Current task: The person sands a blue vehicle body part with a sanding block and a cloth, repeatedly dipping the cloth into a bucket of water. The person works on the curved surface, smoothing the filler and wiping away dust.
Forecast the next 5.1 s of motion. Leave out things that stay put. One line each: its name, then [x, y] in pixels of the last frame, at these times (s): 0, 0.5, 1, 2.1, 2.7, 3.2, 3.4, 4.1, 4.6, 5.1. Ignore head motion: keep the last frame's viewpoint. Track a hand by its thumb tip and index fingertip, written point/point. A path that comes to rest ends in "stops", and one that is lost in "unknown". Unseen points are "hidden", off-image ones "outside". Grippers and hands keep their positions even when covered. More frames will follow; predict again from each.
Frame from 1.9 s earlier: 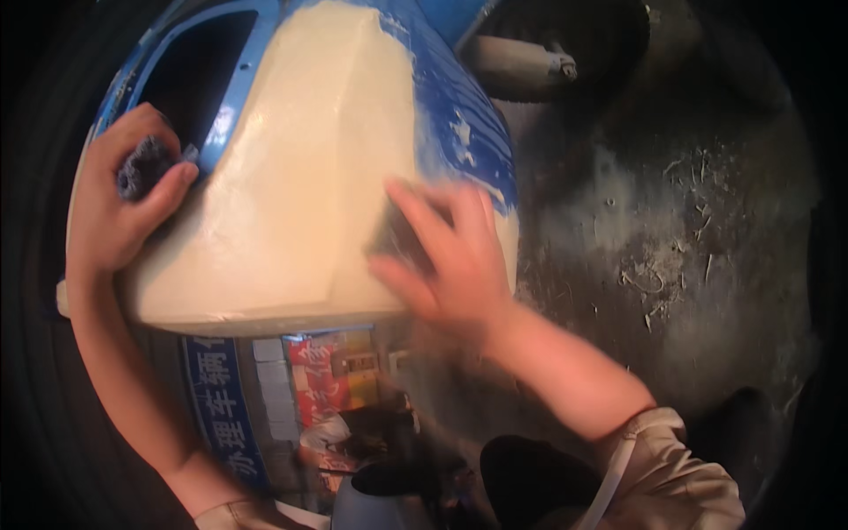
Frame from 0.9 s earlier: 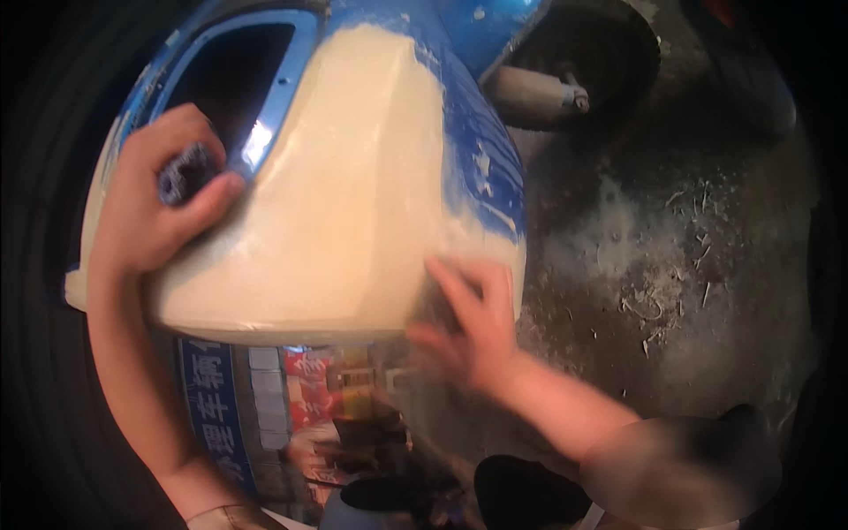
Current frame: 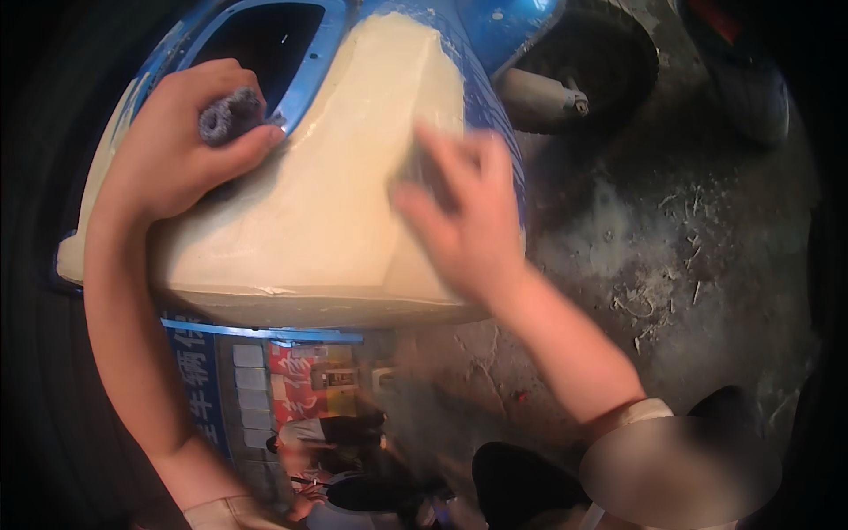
blue-gray cloth: [232, 117] [257, 131] [240, 127] [247, 133] [257, 127] [277, 155] [318, 121] [232, 48] [251, 89] [249, 85]
sanding block with gray sandpaper: [424, 175] [460, 236] [462, 105] [465, 166] [462, 119] [470, 232] [469, 122] [469, 93] [475, 203] [481, 95]
left hand: [272, 138]/[237, 120] [284, 148]/[254, 130] [280, 144]/[245, 129] [282, 159]/[252, 136] [289, 147]/[255, 128] [304, 196]/[282, 150] [329, 146]/[308, 119] [247, 72]/[232, 58] [255, 100]/[236, 79] [264, 104]/[246, 77]
right hand: [394, 207]/[422, 136] [431, 258]/[461, 191] [438, 122]/[468, 79] [439, 175]/[467, 129] [442, 136]/[469, 92] [445, 250]/[472, 194] [450, 145]/[473, 105] [448, 116]/[474, 87] [447, 183]/[471, 140] [456, 122]/[476, 87]

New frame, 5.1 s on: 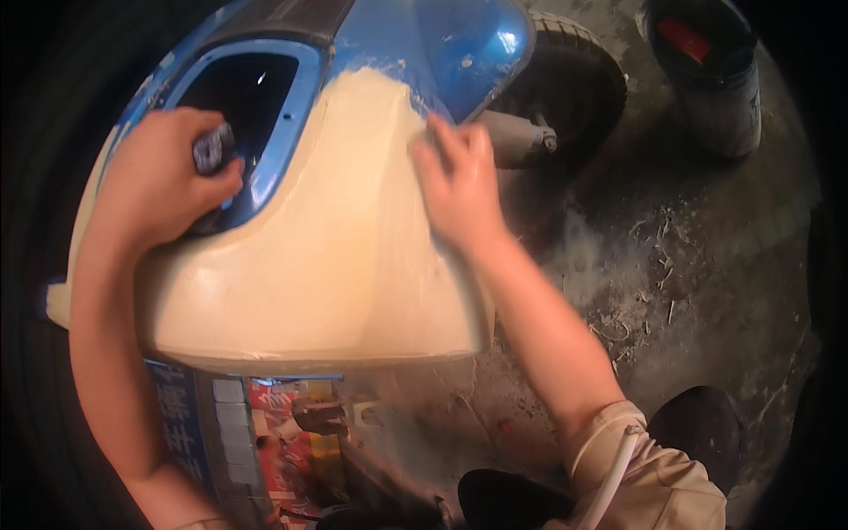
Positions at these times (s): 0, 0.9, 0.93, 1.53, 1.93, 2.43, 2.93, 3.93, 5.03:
blue-gray cloth: [212, 148] [209, 147] [215, 145] [212, 137] [220, 157] [218, 134] [221, 135] [224, 144] [288, 171]
sanding block with gray sandpaper: [433, 148] [430, 266] [434, 248] [425, 248] [420, 262] [426, 132] [416, 266] [414, 219] [542, 171]
left hand: [227, 169]/[210, 139] [227, 164]/[211, 128] [230, 163]/[213, 127] [231, 153]/[205, 135] [238, 164]/[214, 144] [237, 155]/[209, 135] [234, 156]/[206, 137] [234, 160]/[209, 140] [289, 201]/[288, 158]
right hand: [410, 177]/[429, 139] [412, 264]/[432, 214] [413, 249]/[433, 200] [404, 248]/[422, 198] [406, 255]/[425, 205] [410, 168]/[425, 129] [397, 262]/[409, 203] [398, 216]/[410, 159] [546, 136]/[536, 104]

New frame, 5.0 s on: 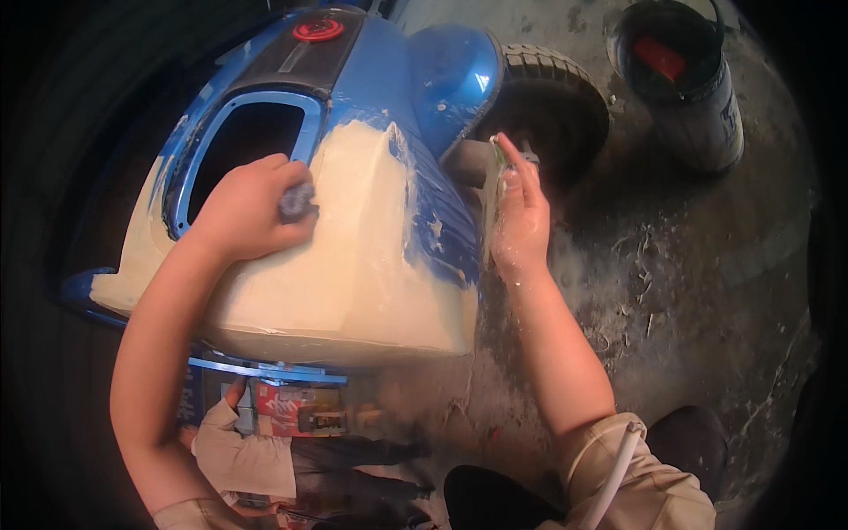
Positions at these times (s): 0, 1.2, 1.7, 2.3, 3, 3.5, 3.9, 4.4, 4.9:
blue-gray cloth: [297, 200] [375, 234] [367, 296] [498, 356] [574, 275] [467, 342] [493, 128] [645, 57] [666, 104]
sanding block with gray sandpaper: [493, 199] [484, 242] [497, 248] [511, 259] [612, 401] [763, 459] hidden hidden [712, 104]
left hand: [297, 222]/[297, 190] [426, 247]/[426, 242] [425, 309]/[423, 298] [504, 344]/[488, 337] [588, 283]/[571, 269] [508, 310]/[497, 290] [480, 76]/[491, 109] [627, 34]/[646, 55] [672, 105]/[660, 118]
right hand: [493, 171]/[492, 142] [484, 206]/[483, 185] [498, 215]/[493, 198] [534, 214]/[503, 207] [659, 362]/[616, 359] unknown

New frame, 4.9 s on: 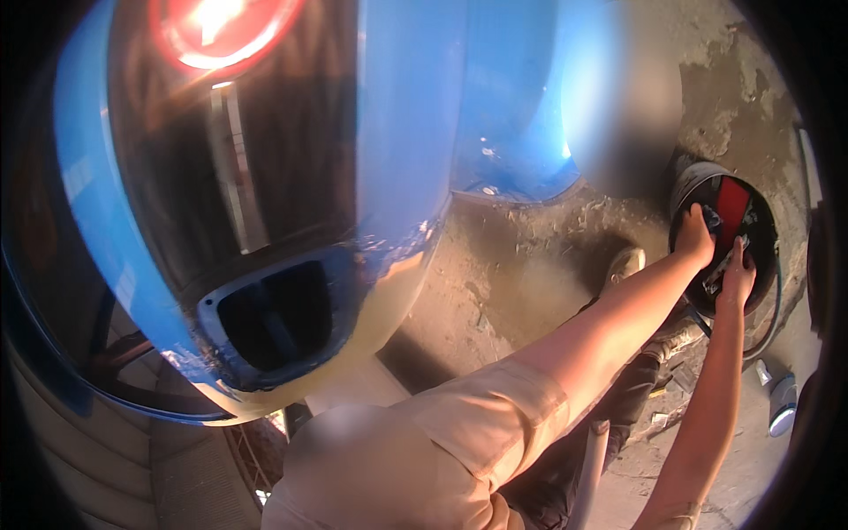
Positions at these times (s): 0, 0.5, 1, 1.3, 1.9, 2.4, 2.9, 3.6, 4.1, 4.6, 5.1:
blue-gray cloth: [709, 220] [718, 245] [720, 228] [721, 238] [722, 264] [722, 294] [568, 400] [185, 451] [162, 395] [194, 414] [187, 421]
sanding block with gray sandpaper: [726, 269] [721, 282] [724, 273] [726, 280] [744, 340] [738, 414] hidden hidden hidden [394, 451] [255, 408]
left hand: [708, 233]/[696, 211] [706, 199]/[708, 205] [726, 238]/[709, 222] [719, 222]/[711, 209] [703, 271]/[701, 270] [704, 322]/[713, 294] [559, 418]/[556, 385] [196, 444]/[172, 445] [174, 392]/[159, 399] [191, 407]/[186, 413] [180, 415]/[180, 418]
right hand: [738, 236]/[733, 247] [718, 233]/[709, 252] [728, 255]/[712, 257] [740, 268]/[728, 267] [765, 335]/[753, 318] [761, 415]/[751, 386] [660, 505]/[652, 495] [604, 525]/[611, 506] [553, 499]/[553, 490] [383, 452]/[403, 448] [252, 405]/[260, 413]

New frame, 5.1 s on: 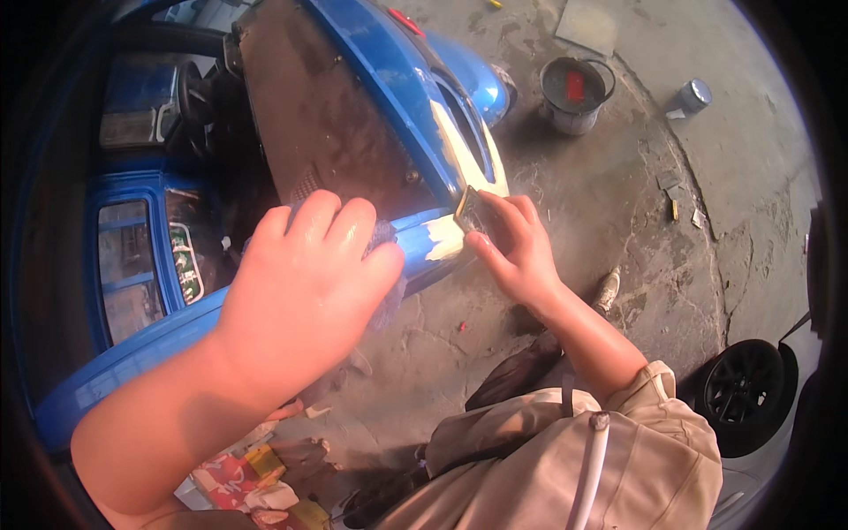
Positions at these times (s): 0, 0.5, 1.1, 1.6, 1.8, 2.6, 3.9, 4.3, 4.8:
blue-gray cloth: [384, 276] [394, 260] [375, 264] [392, 257] [385, 259] [413, 254] [403, 253] [405, 247] [413, 251]
sanding block with gray sandpaper: [477, 219] [496, 223] [467, 214] [459, 214] [465, 210] [474, 209] [460, 211] [485, 207] [455, 209]
left hand: [363, 279]/[368, 267] [367, 275]/[375, 253] [360, 295]/[370, 249] [363, 297]/[377, 248] [366, 286]/[379, 251] [385, 285]/[398, 241] [383, 285]/[391, 237] [383, 277]/[390, 234] [391, 274]/[388, 235]
right hand: [470, 241]/[486, 193] [470, 227]/[490, 198] [451, 224]/[470, 193] [437, 235]/[458, 200] [448, 227]/[467, 191] [457, 224]/[474, 191] [451, 227]/[466, 192] [458, 218]/[476, 190] [440, 229]/[465, 194]

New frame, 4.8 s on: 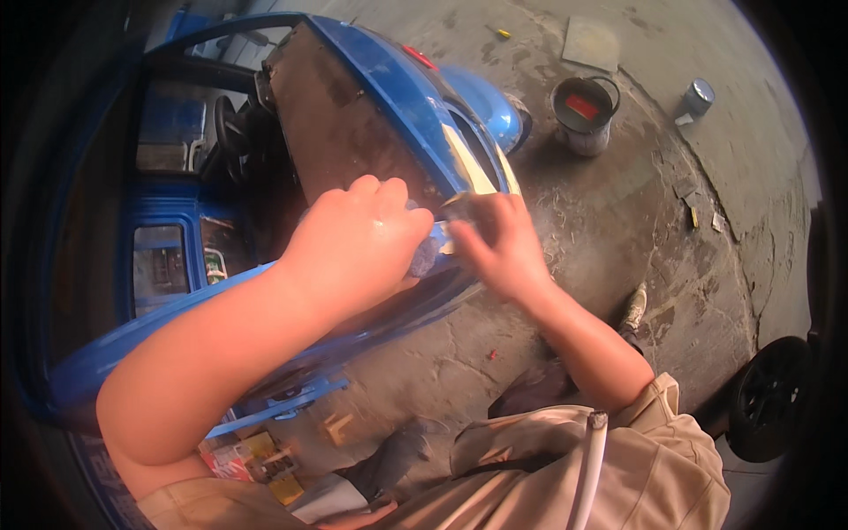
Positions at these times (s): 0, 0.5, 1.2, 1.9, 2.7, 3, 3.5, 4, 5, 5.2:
blue-gray cloth: [424, 249] [411, 243] [402, 237] [421, 236] [435, 238] [428, 233] [442, 227] [427, 230] stops
sanding block with gray sandpaper: [465, 216] [439, 225] [440, 247] [481, 259] [472, 232] [460, 232] [480, 232] [472, 235] [485, 216] [454, 227]
left hand: [405, 271]/[401, 235] [392, 265]/[398, 227] [386, 257]/[389, 221] [391, 258]/[395, 218] [395, 263]/[395, 224] [392, 260]/[390, 222] [390, 258]/[389, 219] stops
right hand: [452, 234]/[474, 203] [434, 246]/[464, 202] [422, 281]/[448, 234] [461, 280]/[484, 241] [452, 277]/[455, 229] [439, 283]/[434, 245] [448, 276]/[445, 235] [447, 277]/[443, 235] [463, 258]/[452, 212] [448, 263]/[427, 212]

